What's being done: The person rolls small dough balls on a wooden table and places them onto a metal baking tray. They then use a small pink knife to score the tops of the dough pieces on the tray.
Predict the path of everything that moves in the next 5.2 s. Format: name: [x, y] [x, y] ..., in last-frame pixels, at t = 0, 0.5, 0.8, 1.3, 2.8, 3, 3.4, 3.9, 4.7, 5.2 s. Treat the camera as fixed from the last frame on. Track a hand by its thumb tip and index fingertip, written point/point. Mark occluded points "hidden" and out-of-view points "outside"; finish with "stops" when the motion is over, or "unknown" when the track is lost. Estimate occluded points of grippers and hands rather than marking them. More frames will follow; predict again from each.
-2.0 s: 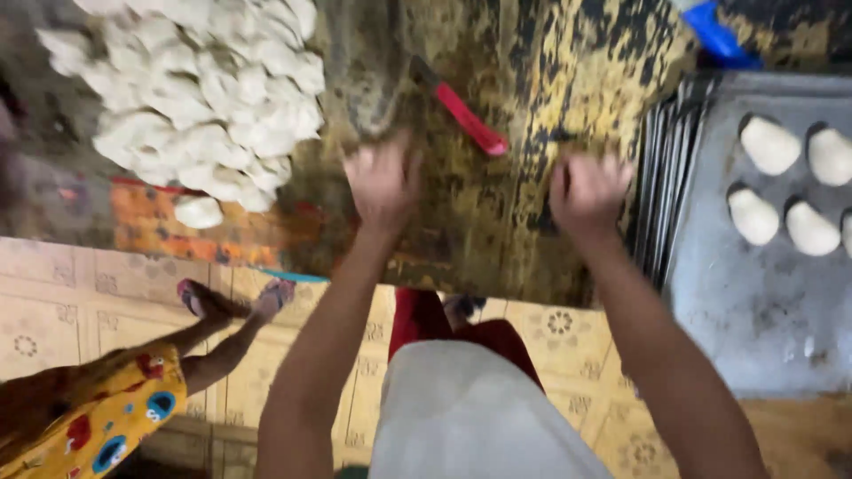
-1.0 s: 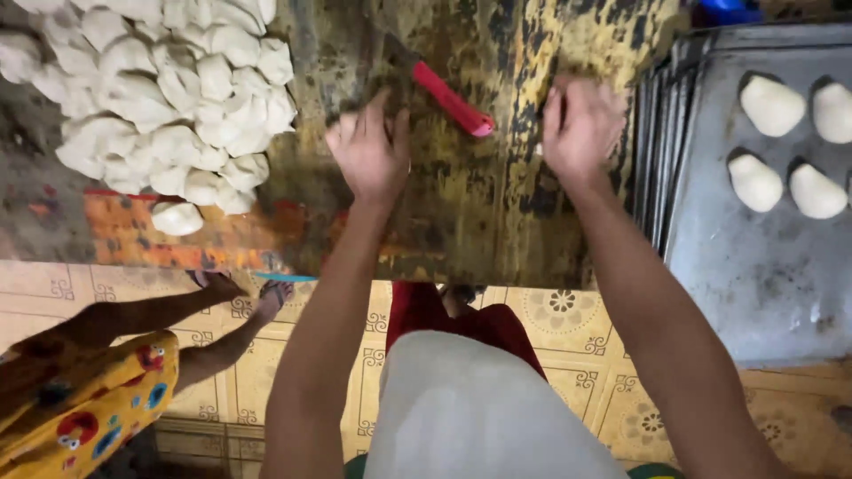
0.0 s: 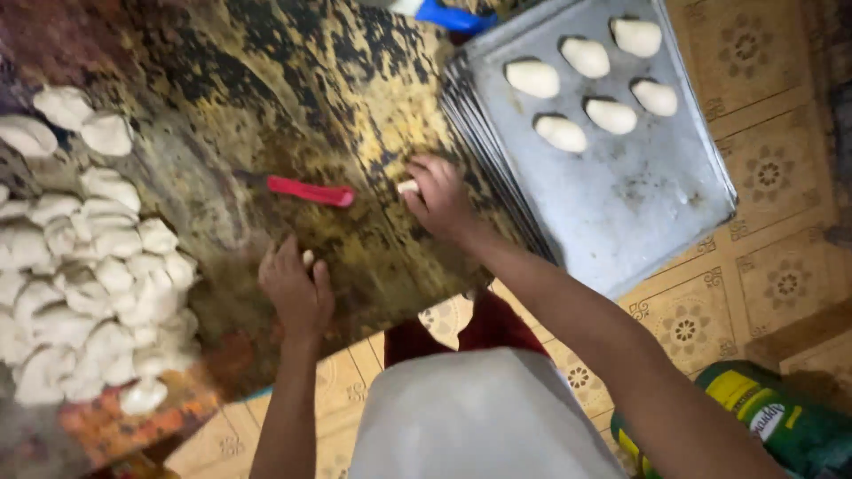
small dough piece: [409, 188] [580, 198] [588, 194] stops
small dough piece: [307, 259] [459, 279] [609, 215] [639, 176] stops
left hand: [320, 263]/[294, 234] [476, 281]/[453, 265] [653, 226]/[603, 193] [571, 244]/[559, 220] [289, 342]/[289, 346] [297, 297]/[292, 304] [280, 273]/[275, 278] [307, 290]/[301, 305] [278, 262]/[259, 259] [290, 296]/[276, 289]
right hand: [403, 189]/[404, 168] [601, 213]/[607, 194] [669, 215]/[642, 201] [624, 233]/[610, 207] [457, 261]/[471, 246] [416, 242]/[418, 219] [406, 226]/[414, 211] [418, 221]/[416, 211] [412, 197]/[409, 192] [436, 206]/[433, 199]

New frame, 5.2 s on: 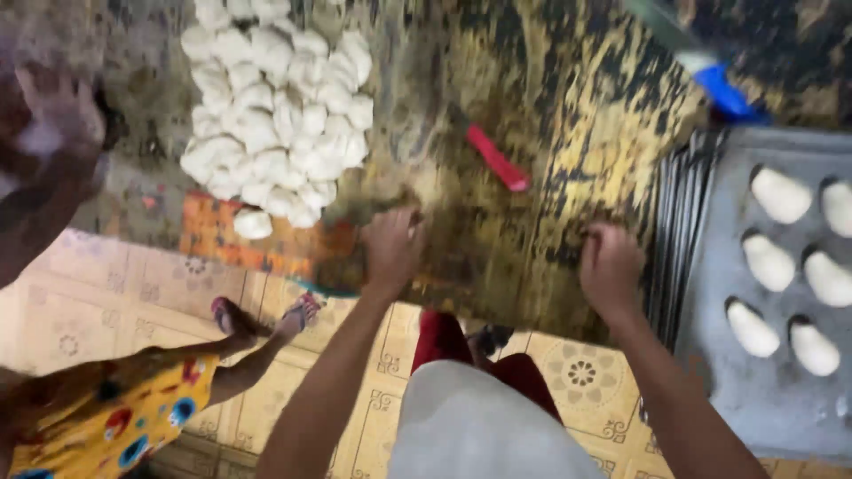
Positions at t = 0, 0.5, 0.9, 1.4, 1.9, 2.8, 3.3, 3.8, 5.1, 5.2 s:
small dough piece: hidden hidden hidden hidden hidden [558, 193] [642, 241] [741, 299] hidden hidden
small dough piece: hidden hidden hidden hidden hidden hidden hidden [492, 289] [720, 379] [720, 379]
left hand: [422, 226]/[416, 213] [415, 195]/[412, 183] [427, 187]/[422, 181] [448, 175]/[435, 158] [444, 164]/[431, 148] [468, 147]/[453, 125] [472, 162]/[473, 137] [471, 292]/[451, 272] [405, 207]/[393, 183] [382, 134]/[358, 97]
right hand: [589, 241]/[589, 233] [597, 215]/[601, 218] [588, 201]/[596, 209] [576, 183]/[581, 198] [574, 170]/[578, 170] [571, 145]/[579, 156] [586, 148]/[591, 162] [761, 328]/[776, 301] [553, 248]/[563, 226] [535, 221]/[549, 197]

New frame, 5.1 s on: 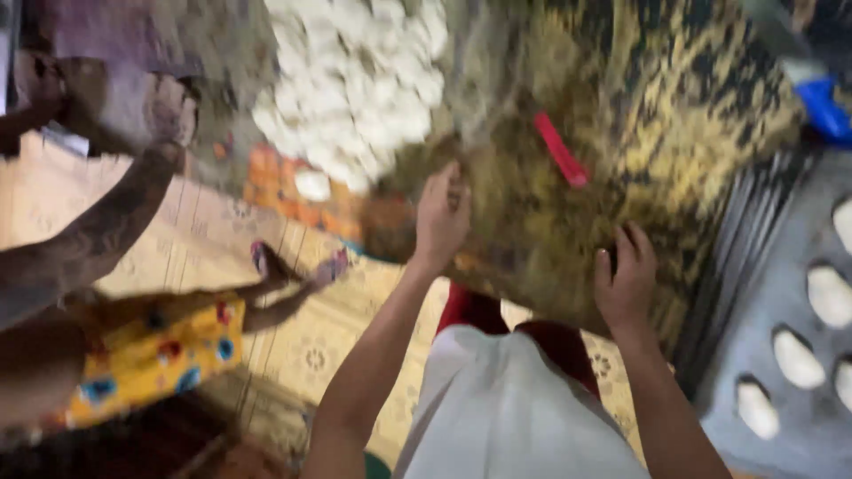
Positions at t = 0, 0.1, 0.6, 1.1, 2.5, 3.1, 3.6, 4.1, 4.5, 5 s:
left hand: [465, 189]/[456, 165] [453, 114]/[435, 76] outside [476, 156]/[467, 125] [474, 233]/[460, 220] [496, 204]/[489, 199] [492, 206]/[480, 203] [471, 227]/[474, 207] [473, 224]/[471, 205] [469, 204]/[472, 182]
right hand: [605, 249]/[618, 227] [590, 219]/[609, 197] [580, 215]/[602, 186] [588, 225]/[616, 197] [633, 279]/[634, 263] [625, 225]/[634, 229] [631, 239]/[633, 238] [650, 266]/[650, 269] [643, 264]/[640, 253] [663, 240]/[655, 235]

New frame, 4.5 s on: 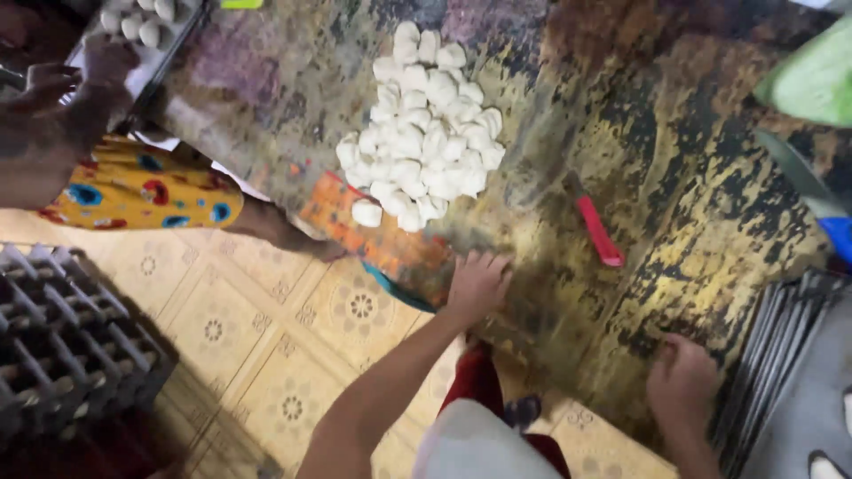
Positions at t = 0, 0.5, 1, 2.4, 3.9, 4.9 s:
left hand: [509, 274]/[510, 258] [511, 252]/[517, 234] [534, 218]/[525, 205] [567, 226]/[560, 205] [567, 246]/[562, 234] [562, 277]/[577, 253]
right hand: [670, 350]/[667, 340] [692, 329]/[684, 323] [688, 291]/[689, 292] [672, 264]/[673, 265] [672, 266]/[667, 267] [660, 311]/[667, 303]

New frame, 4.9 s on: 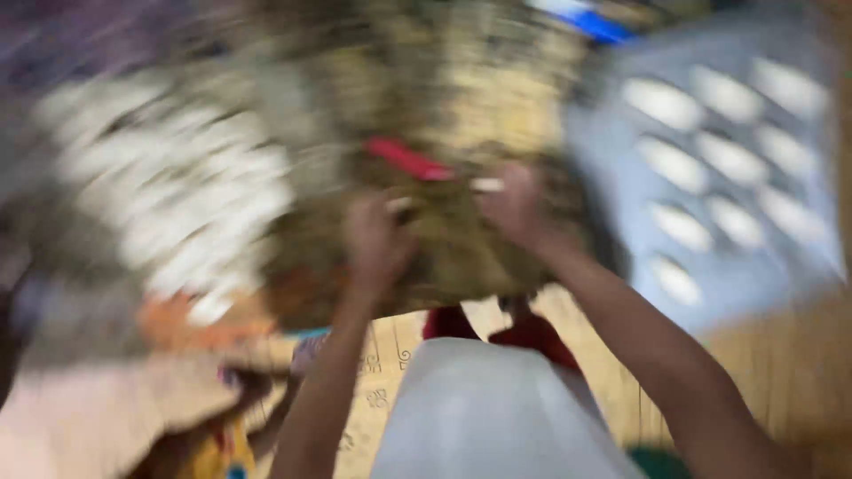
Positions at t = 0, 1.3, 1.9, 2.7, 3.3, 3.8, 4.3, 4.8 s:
pink utility knife: [403, 157] [403, 157] [403, 157] [618, 208] [659, 110] [705, 147] [715, 90] [763, 109]
small dough piece: [487, 185] [790, 254] [787, 256] stops
small dough piece: [398, 205] [726, 249] [728, 256] [731, 265] stops
left hand: [404, 227]/[395, 200] [768, 286]/[791, 270] [471, 273]/[468, 251] [483, 180]/[478, 159] [639, 99]/[641, 81] [659, 100]/[657, 82] [715, 88]/[726, 62] [737, 85]/[735, 64]
right hand: [489, 189]/[489, 179] [836, 271]/outside [475, 232]/[471, 203] [625, 211]/[618, 204] [683, 116]/[668, 82] [733, 151]/[710, 116] [750, 105]/[741, 64] [805, 128]/[798, 88]

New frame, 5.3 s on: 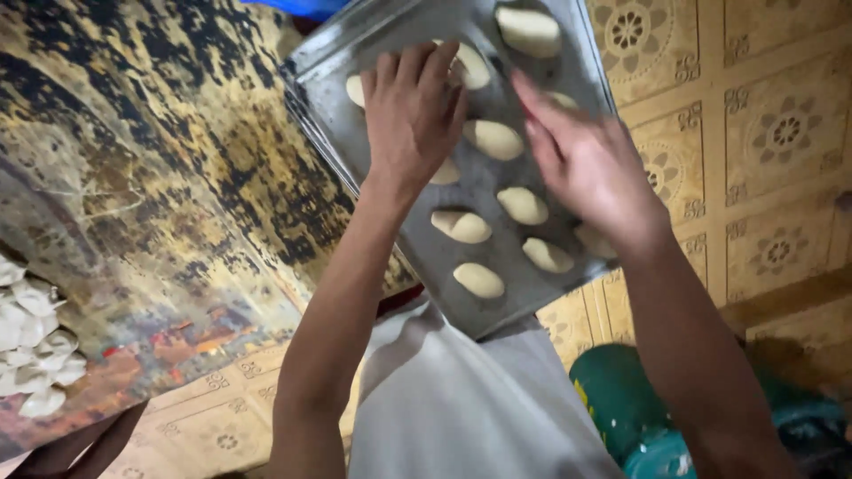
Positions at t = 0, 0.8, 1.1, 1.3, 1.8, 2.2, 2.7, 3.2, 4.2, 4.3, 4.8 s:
pink utility knife: [514, 88] [586, 61] [624, 82] [633, 130] [409, 209] [424, 222] [508, 175] [540, 180] [623, 144] [659, 179] [605, 270]
left hand: [460, 83]/[453, 52] [526, 59]/[526, 49] [534, 63]/[543, 14] [537, 67]/[535, 45] [409, 193]/[400, 171] [421, 186]/[410, 167] [472, 169]/[468, 149] [509, 159]/[499, 146] [571, 130]/[573, 111] [572, 132]/[584, 108] [496, 213]/[500, 189]
right hand: [530, 126]/[510, 72] [594, 73]/[579, 60] [618, 91]/[603, 43] [629, 124]/[617, 85] [445, 221]/[421, 181] [461, 233]/[441, 196] [524, 202]/[505, 160] [549, 207]/[533, 169] [618, 180]/[603, 137] [641, 182]/[631, 139] [589, 278]/[580, 234]

